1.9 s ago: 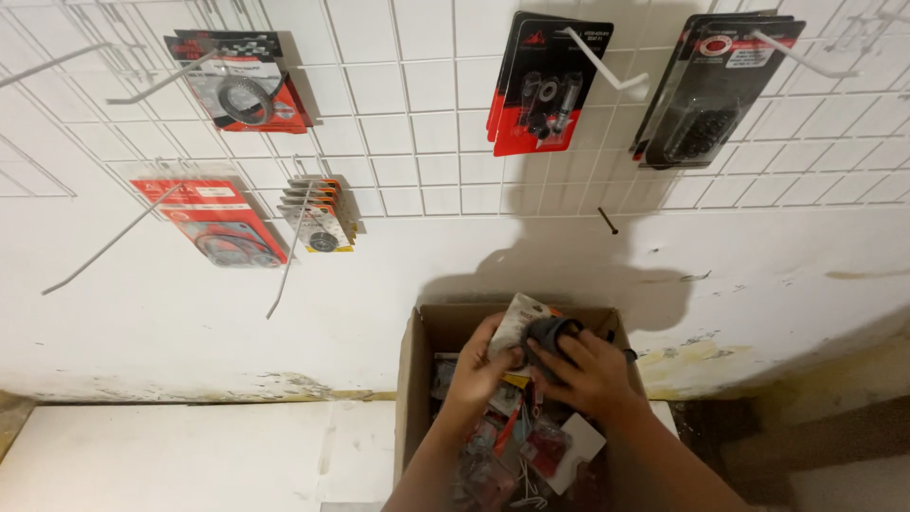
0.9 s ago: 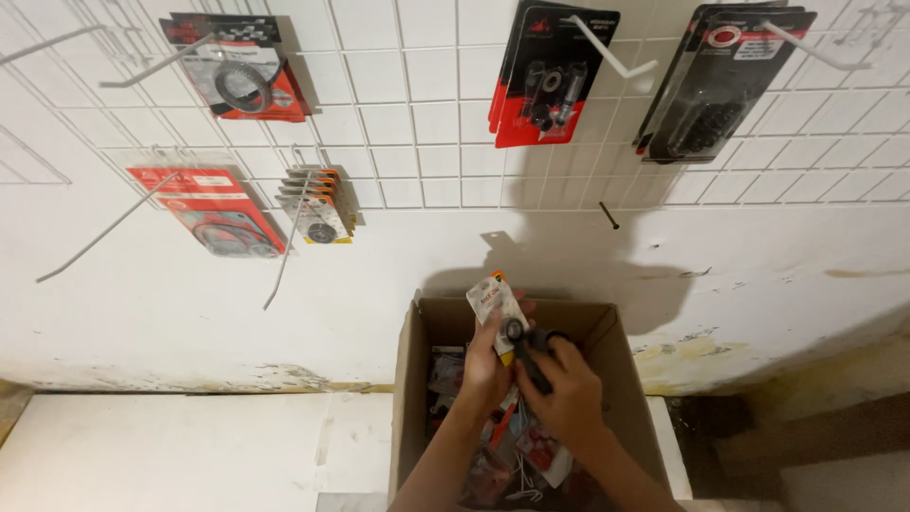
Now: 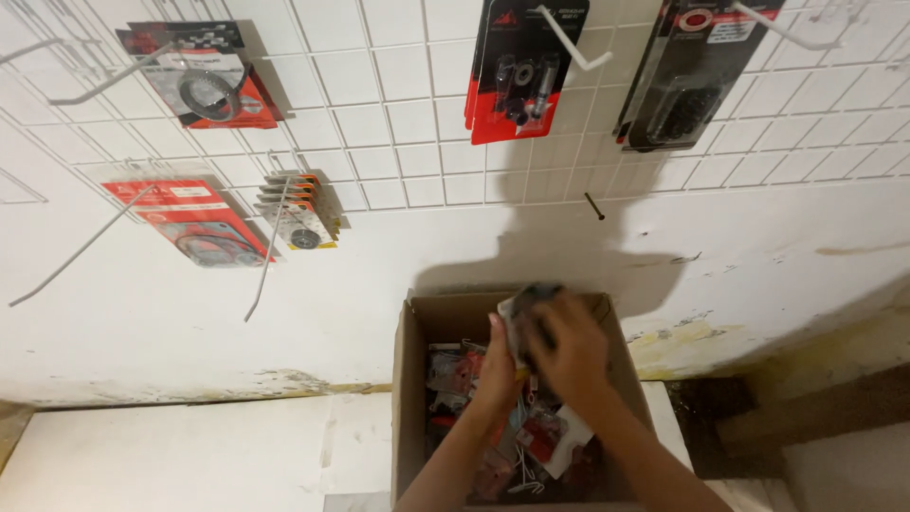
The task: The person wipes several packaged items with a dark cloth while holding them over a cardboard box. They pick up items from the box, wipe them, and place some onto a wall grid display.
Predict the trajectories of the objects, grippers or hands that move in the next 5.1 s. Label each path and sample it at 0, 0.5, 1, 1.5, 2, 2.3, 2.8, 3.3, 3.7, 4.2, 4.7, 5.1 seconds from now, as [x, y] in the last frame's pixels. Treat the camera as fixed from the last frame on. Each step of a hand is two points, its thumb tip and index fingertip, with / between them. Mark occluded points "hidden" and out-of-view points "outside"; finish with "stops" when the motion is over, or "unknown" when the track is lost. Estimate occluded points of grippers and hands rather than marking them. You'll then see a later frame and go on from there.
dark grey cloth: [535, 313] [545, 288] [524, 301] [510, 314] [525, 288] [540, 286] [521, 349] [532, 311] [541, 330] [526, 351] [511, 342] [540, 297]
white and yellow carded bearing pack: [512, 327] [518, 327] [508, 334] [496, 323] [508, 332] [512, 325] [491, 295] [508, 317] [503, 321] [508, 316] [508, 330] [503, 338]
left hand: [493, 300]/[527, 309] [509, 270]/[513, 283] [490, 288]/[526, 293] [491, 292]/[497, 282] [492, 292]/[505, 292] [490, 287]/[523, 289] [483, 296]/[488, 262] [493, 299]/[517, 292] [479, 299]/[489, 283] [506, 325]/[510, 313] [484, 319]/[511, 309] [514, 303]/[530, 300]
right hand: [522, 323]/[532, 310] [532, 293]/[538, 286] [508, 317]/[516, 302] [503, 331]/[502, 312] [519, 300]/[521, 283] [527, 291]/[534, 281] [508, 357]/[511, 344] [531, 293]/[525, 291] [549, 291]/[555, 285] [521, 340]/[517, 317] [523, 358]/[511, 343] [520, 301]/[524, 279]

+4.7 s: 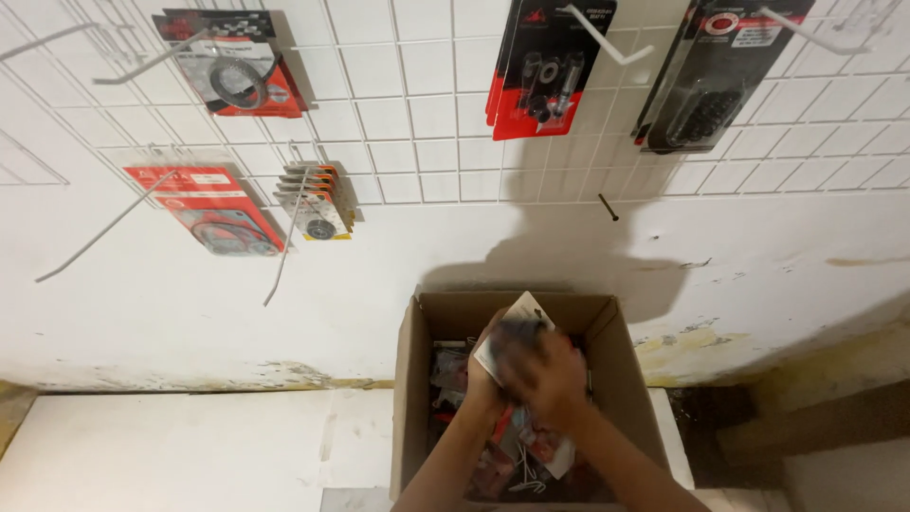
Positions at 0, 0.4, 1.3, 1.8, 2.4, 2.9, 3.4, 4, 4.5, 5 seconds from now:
dark grey cloth: [516, 346] [548, 302] [552, 273] [513, 317] [526, 298] [561, 256] [519, 321] [516, 423] stops
white and yellow carded bearing pack: [513, 334] [509, 342] [513, 300] [532, 274] [538, 264] [518, 298] [519, 272] [469, 328] [362, 359] [294, 356]
left hand: [490, 322]/[517, 313] [521, 307]/[536, 304] [510, 262]/[530, 249] [526, 284]/[541, 256] [503, 258]/[525, 253] [519, 258]/[542, 252] [507, 251]/[521, 236] [457, 324]/[457, 305] [340, 368]/[318, 346] [256, 362]/[237, 349]
right hand: [528, 363]/[516, 347] [528, 305]/[533, 284] [540, 278]/[538, 247] [497, 335]/[488, 319] [510, 308]/[499, 301] [543, 263]/[542, 236] [507, 344]/[496, 319] [503, 357]/[488, 360] [369, 353]/[374, 356] [309, 347]/[301, 335]

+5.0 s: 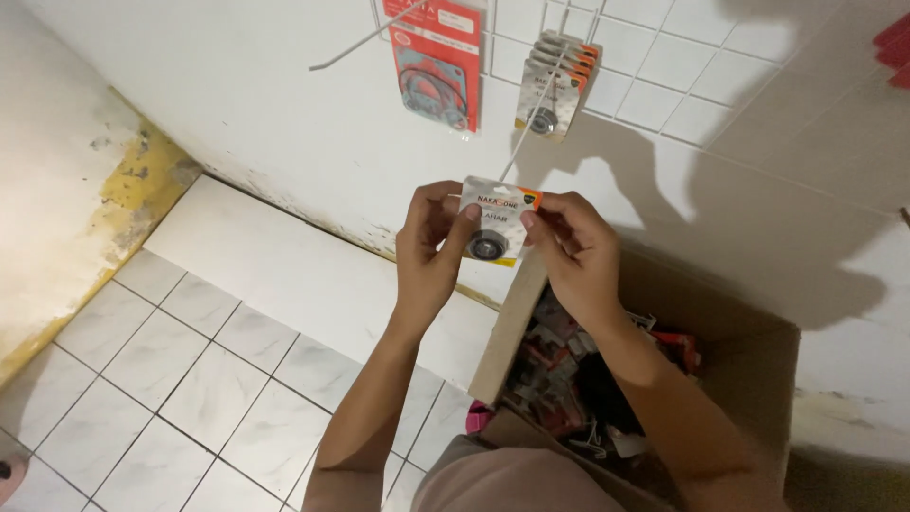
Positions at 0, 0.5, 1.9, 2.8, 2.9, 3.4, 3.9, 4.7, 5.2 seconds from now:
dark grey cloth: [607, 394] [607, 394] [607, 394] [696, 377] [705, 387] [689, 375] [693, 388] [715, 351] [783, 340]
white and yellow carded bearing pack: [496, 222] [511, 196] [560, 123] stops
red blister pack of rollers: [557, 410] [557, 410] [557, 410] [557, 410] [557, 410] [579, 420] [670, 337] [841, 322] [895, 326]
left hand: [480, 209]/[466, 189] [489, 174]/[486, 166] [523, 174]/[509, 160] [586, 417]/[593, 400] [567, 434]/[579, 421] [562, 427]/[575, 421] [641, 331]/[621, 318] [682, 299]/[729, 321] [713, 299]/[751, 309]
right hand: [526, 218]/[524, 203] [538, 193]/[545, 177] [616, 212]/[621, 198] [698, 377]/[697, 376] [715, 385]/[702, 384] [715, 367]/[686, 369] [716, 376]/[691, 375] [672, 373]/[676, 353] [728, 344]/[737, 317]

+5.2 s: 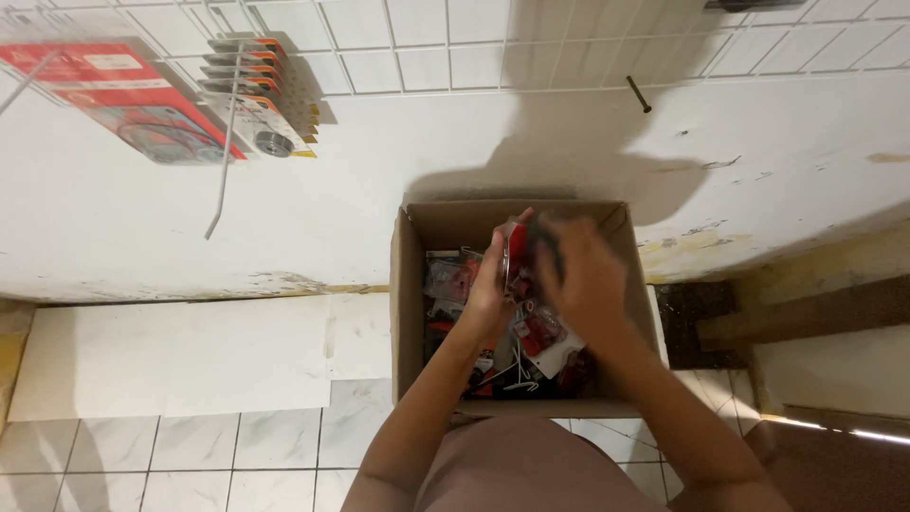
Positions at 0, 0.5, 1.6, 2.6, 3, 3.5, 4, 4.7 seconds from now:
dark grey cloth: [545, 249] [549, 239] [564, 217] [563, 234] [537, 231] [527, 242] [528, 264] [532, 284]
red blister pack of rollers: [518, 253] [524, 251] [535, 238] [551, 225] [533, 207] [525, 195] [511, 191] [532, 216]
left hand: [497, 227]/[540, 215] [502, 230]/[541, 209] [507, 210]/[521, 179] [521, 193]/[563, 180] [505, 179]/[549, 157] [502, 181]/[530, 159] [438, 153]/[527, 150] [464, 163]/[518, 174]
right hand: [539, 254]/[535, 226] [539, 243]/[545, 218] [549, 208]/[554, 182] [554, 214]/[558, 187] [526, 219]/[524, 189] [520, 238]/[514, 214] [519, 264]/[516, 243] [522, 276]/[529, 259]

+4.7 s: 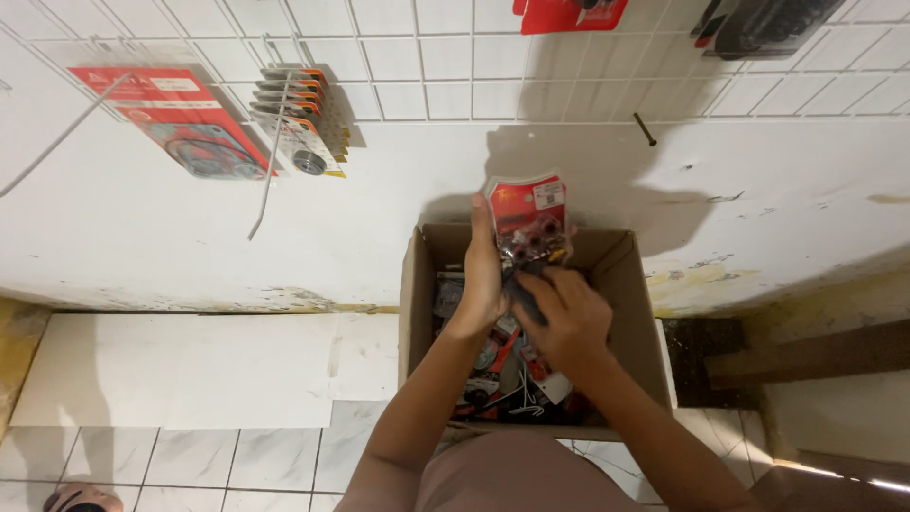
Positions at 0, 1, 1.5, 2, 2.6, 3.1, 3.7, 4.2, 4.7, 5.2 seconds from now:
dark grey cloth: [529, 290] [578, 261] [594, 252] [593, 203] [604, 199] [572, 209] [573, 202] [610, 182] [599, 188] [619, 185]
red blister pack of rollers: [529, 223] [540, 208] [538, 215] [551, 224] [559, 222] [573, 197] [569, 194] [564, 206] [564, 209] [560, 201]
left hand: [471, 181]/[519, 195] [533, 194]/[527, 173] [503, 197]/[517, 190] [527, 203]/[539, 188] [536, 207]/[545, 190] [542, 214]/[550, 194] [545, 214]/[549, 197] [536, 213]/[551, 193] [555, 204]/[567, 189] [535, 196]/[549, 183]
right hand: [521, 288]/[527, 273] [578, 250]/[582, 228] [592, 242]/[587, 221] [582, 222]/[574, 193] [589, 210]/[588, 186] [557, 216]/[556, 192] [560, 209]/[557, 181] [610, 180]/[607, 160] [597, 184]/[586, 167] [612, 174]/[609, 160]

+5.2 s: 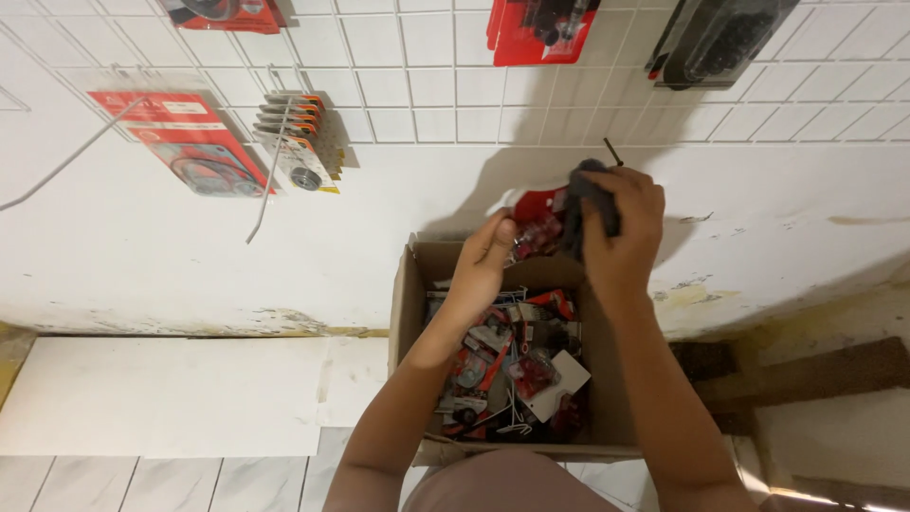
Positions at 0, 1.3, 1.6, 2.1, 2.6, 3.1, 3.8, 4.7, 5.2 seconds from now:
dark grey cloth: [589, 206] [534, 290] [534, 265] [508, 279] [529, 256] [541, 261] [525, 285] [490, 267] [508, 258]
red blister pack of rollers: [536, 222] [513, 238] [513, 256] [508, 242] [495, 273] [459, 265] [476, 282] [488, 263] [481, 279]
left hand: [512, 216]/[526, 206] [503, 234]/[506, 225] [505, 222]/[523, 215] [496, 238]/[512, 237] [478, 246]/[500, 243] [452, 254]/[473, 262] [457, 265]/[455, 285] [481, 259]/[479, 239] [491, 268]/[495, 243]
right hand: [582, 197]/[579, 184] [545, 260]/[543, 245] [525, 258]/[543, 231] [494, 299]/[492, 272] [517, 253]/[519, 231] [571, 233]/[568, 219] [539, 262]/[539, 237] [487, 287]/[502, 248] [497, 282]/[507, 256]

